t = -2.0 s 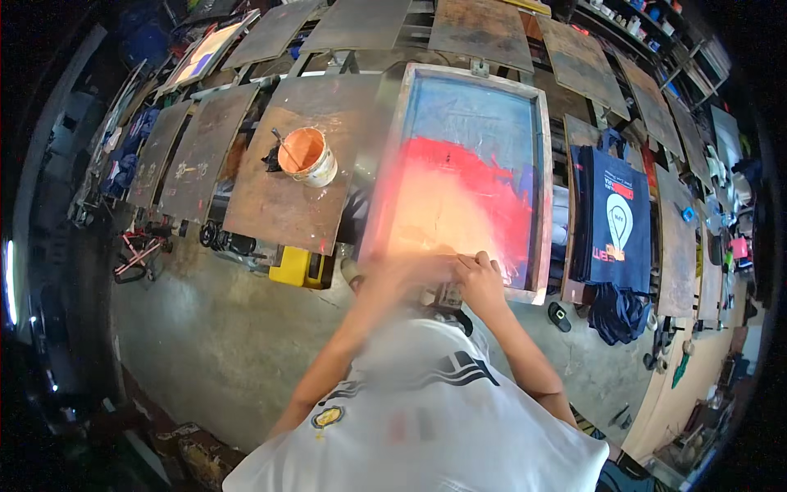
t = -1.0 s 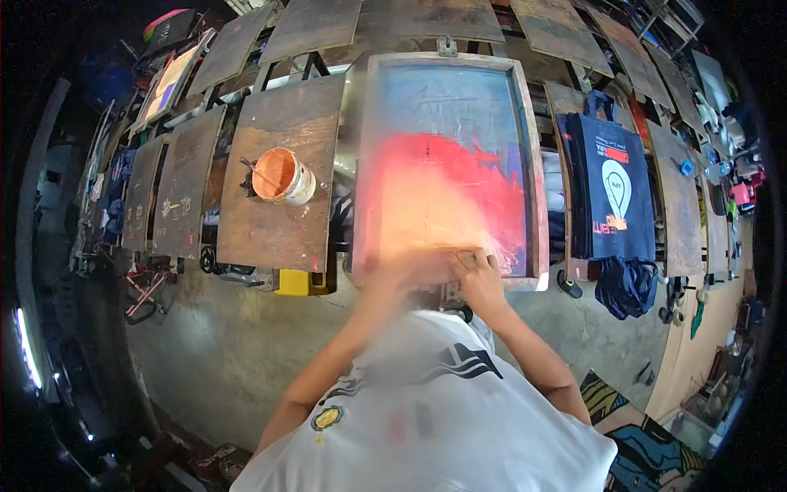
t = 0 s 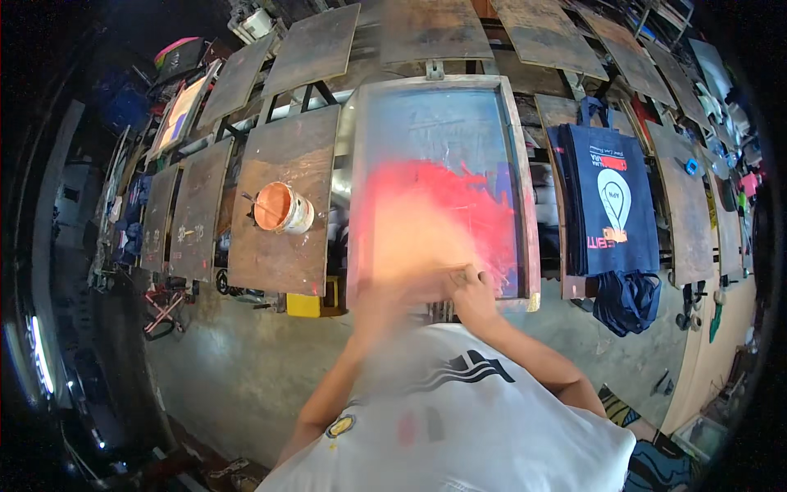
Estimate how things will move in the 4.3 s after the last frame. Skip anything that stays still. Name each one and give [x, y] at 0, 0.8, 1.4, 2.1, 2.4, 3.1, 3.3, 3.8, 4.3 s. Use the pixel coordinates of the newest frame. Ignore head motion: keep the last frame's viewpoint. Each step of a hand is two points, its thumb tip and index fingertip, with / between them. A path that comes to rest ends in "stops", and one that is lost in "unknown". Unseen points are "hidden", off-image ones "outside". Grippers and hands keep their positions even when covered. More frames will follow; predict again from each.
wooden squeegee: [424, 283] [423, 266] [422, 268] [422, 271] [421, 273] [412, 260] [425, 278] stops
left hand: [411, 310]/[409, 286] [413, 302]/[406, 281] [414, 301]/[406, 281] [412, 299]/[404, 281] [409, 300]/[403, 281] [402, 284]/[397, 263] [415, 300]/[411, 279] [412, 304]/[410, 281] [414, 309]/[411, 285]
right hand: [453, 293]/[451, 282] [453, 277]/[446, 262] [457, 279]/[447, 264] [456, 276]/[452, 269] [454, 278]/[451, 271] [450, 261]/[441, 254] [462, 284]/[451, 271] [457, 290]/[450, 276] [461, 291]/[452, 275]

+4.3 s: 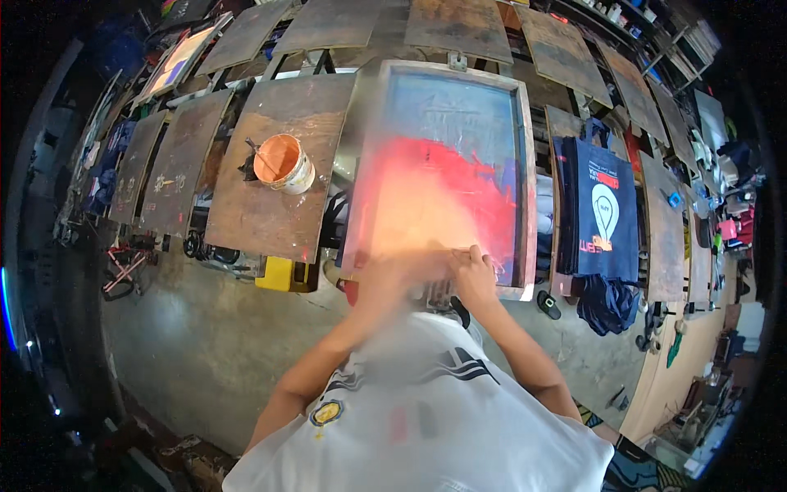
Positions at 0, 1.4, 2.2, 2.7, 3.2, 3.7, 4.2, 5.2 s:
wooden squeegee: [425, 261] [396, 263] [389, 262] [393, 254] [393, 248] [395, 249] [407, 259] [406, 254]
left hand: [415, 286]/[416, 261] [377, 291]/[373, 268] [362, 281]/[366, 259] [365, 271]/[371, 250] [365, 256]/[376, 236] [374, 265]/[379, 244] [389, 280]/[390, 257] [397, 275]/[393, 253]
right hand: [459, 276]/[452, 259] [417, 272]/[418, 263] [409, 280]/[411, 260] [410, 275]/[416, 254] [409, 269]/[417, 253] [424, 268]/[424, 255] [433, 273]/[433, 259] [436, 253]/[431, 241]

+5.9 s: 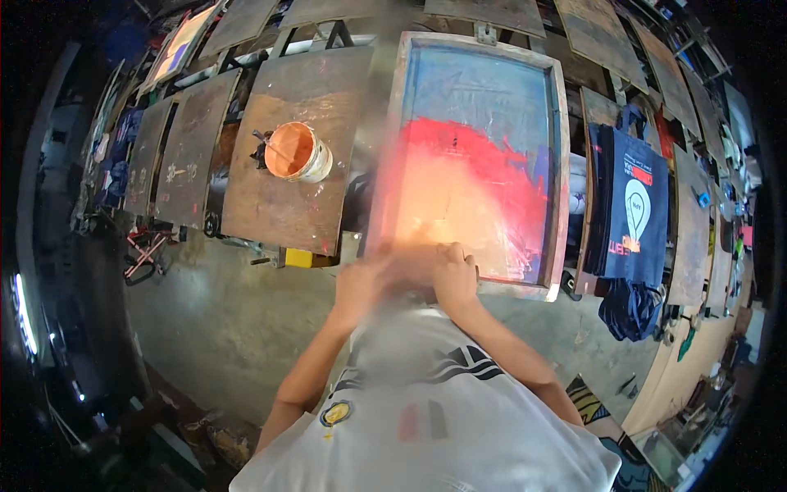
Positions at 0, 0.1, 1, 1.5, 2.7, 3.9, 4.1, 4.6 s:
wooden squeegee: [413, 260] [409, 247] [415, 247] [419, 227] [436, 230] [440, 202] [459, 210] [431, 205]
left hand: [391, 282]/[392, 257] [390, 269]/[392, 243] [388, 265]/[392, 243] [401, 252]/[399, 229] [434, 257]/[424, 242] [442, 184]/[450, 169] [454, 192]/[463, 176] [420, 188]/[428, 172]
right hand: [438, 265]/[441, 255] [434, 258]/[437, 247] [440, 263]/[441, 247] [458, 226]/[448, 220] [470, 220]/[460, 216] [446, 235]/[466, 225] [461, 242]/[483, 232] [435, 228]/[454, 226]

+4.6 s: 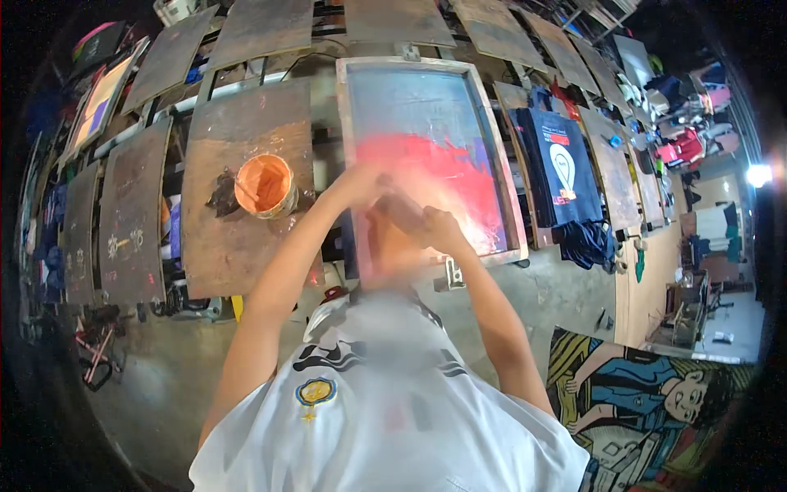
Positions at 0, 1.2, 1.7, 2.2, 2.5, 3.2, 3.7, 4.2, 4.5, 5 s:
wooden squeegee: [403, 209] [422, 229] [403, 233] [403, 227] [405, 213] [426, 211] [429, 190] [430, 194] [416, 194] [426, 202]
left hand: [392, 196]/[393, 181] [413, 248]/[401, 239] [404, 260]/[393, 257] [414, 257]/[397, 253] [406, 237]/[391, 238] [422, 232]/[410, 226] [416, 189]/[411, 168] [417, 190]/[417, 168] [406, 187]/[414, 163] [409, 195]/[414, 175]
right hand: [412, 229]/[425, 224] [450, 215]/[444, 212] [425, 209]/[414, 210] [417, 198]/[409, 202] [411, 181]/[402, 187] [440, 192]/[431, 190] [446, 215]/[449, 203] [440, 219]/[450, 209] [414, 221]/[427, 217] [441, 224]/[450, 213]

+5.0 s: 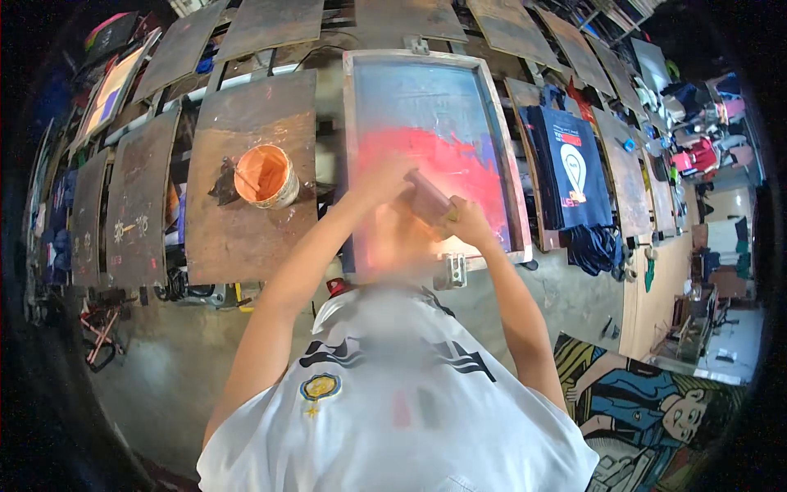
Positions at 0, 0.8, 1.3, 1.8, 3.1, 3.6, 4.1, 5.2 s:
wooden squeegee: [428, 197] [413, 237] [420, 242] [429, 235] [395, 230] [407, 211] [401, 225] [395, 203]
left hand: [410, 190]/[416, 169] [406, 264]/[398, 240] [418, 268]/[409, 249] [421, 242]/[414, 228] [375, 245]/[376, 220] [390, 215]/[390, 194] [385, 242]/[377, 220] [382, 212]/[376, 189]
right hand: [443, 221]/[453, 210] [436, 253]/[429, 236] [442, 251]/[439, 248] [455, 231]/[454, 220] [422, 243]/[417, 226] [432, 220]/[435, 209] [427, 240]/[422, 220] [421, 208]/[422, 193]

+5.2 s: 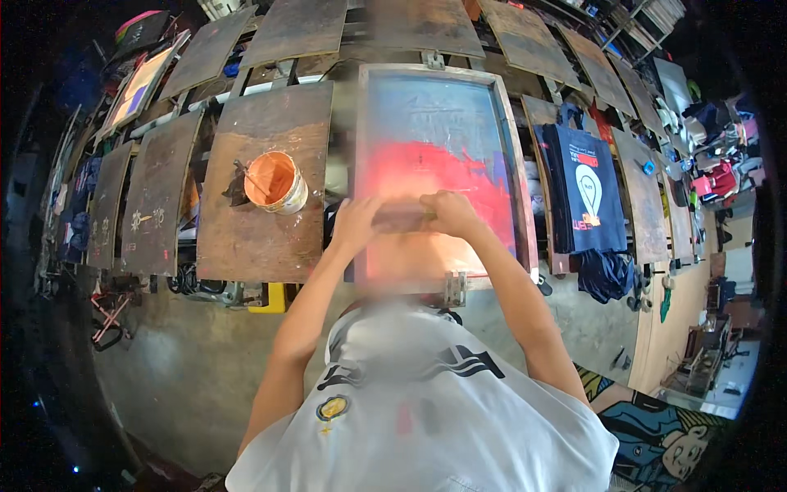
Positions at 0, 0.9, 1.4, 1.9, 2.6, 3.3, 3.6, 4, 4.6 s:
wooden squeegee: [401, 218] [409, 230] [411, 246] [441, 227] [456, 189] [398, 197] [409, 208] [483, 212] [432, 200]
left hand: [387, 226]/[382, 203] [388, 240]/[387, 228] [387, 256]/[390, 240] [423, 219]/[431, 201] [437, 177]/[456, 164] [386, 199]/[371, 178] [400, 210]/[392, 186] [468, 207]/[484, 190] [419, 200]/[420, 175]
right hand: [426, 225]/[428, 209] [430, 234]/[436, 228] [435, 251]/[432, 245] [450, 242]/[458, 228] [461, 211]/[471, 209] [423, 196]/[418, 183] [433, 215]/[435, 196] [483, 242]/[498, 233] [442, 218]/[460, 200]

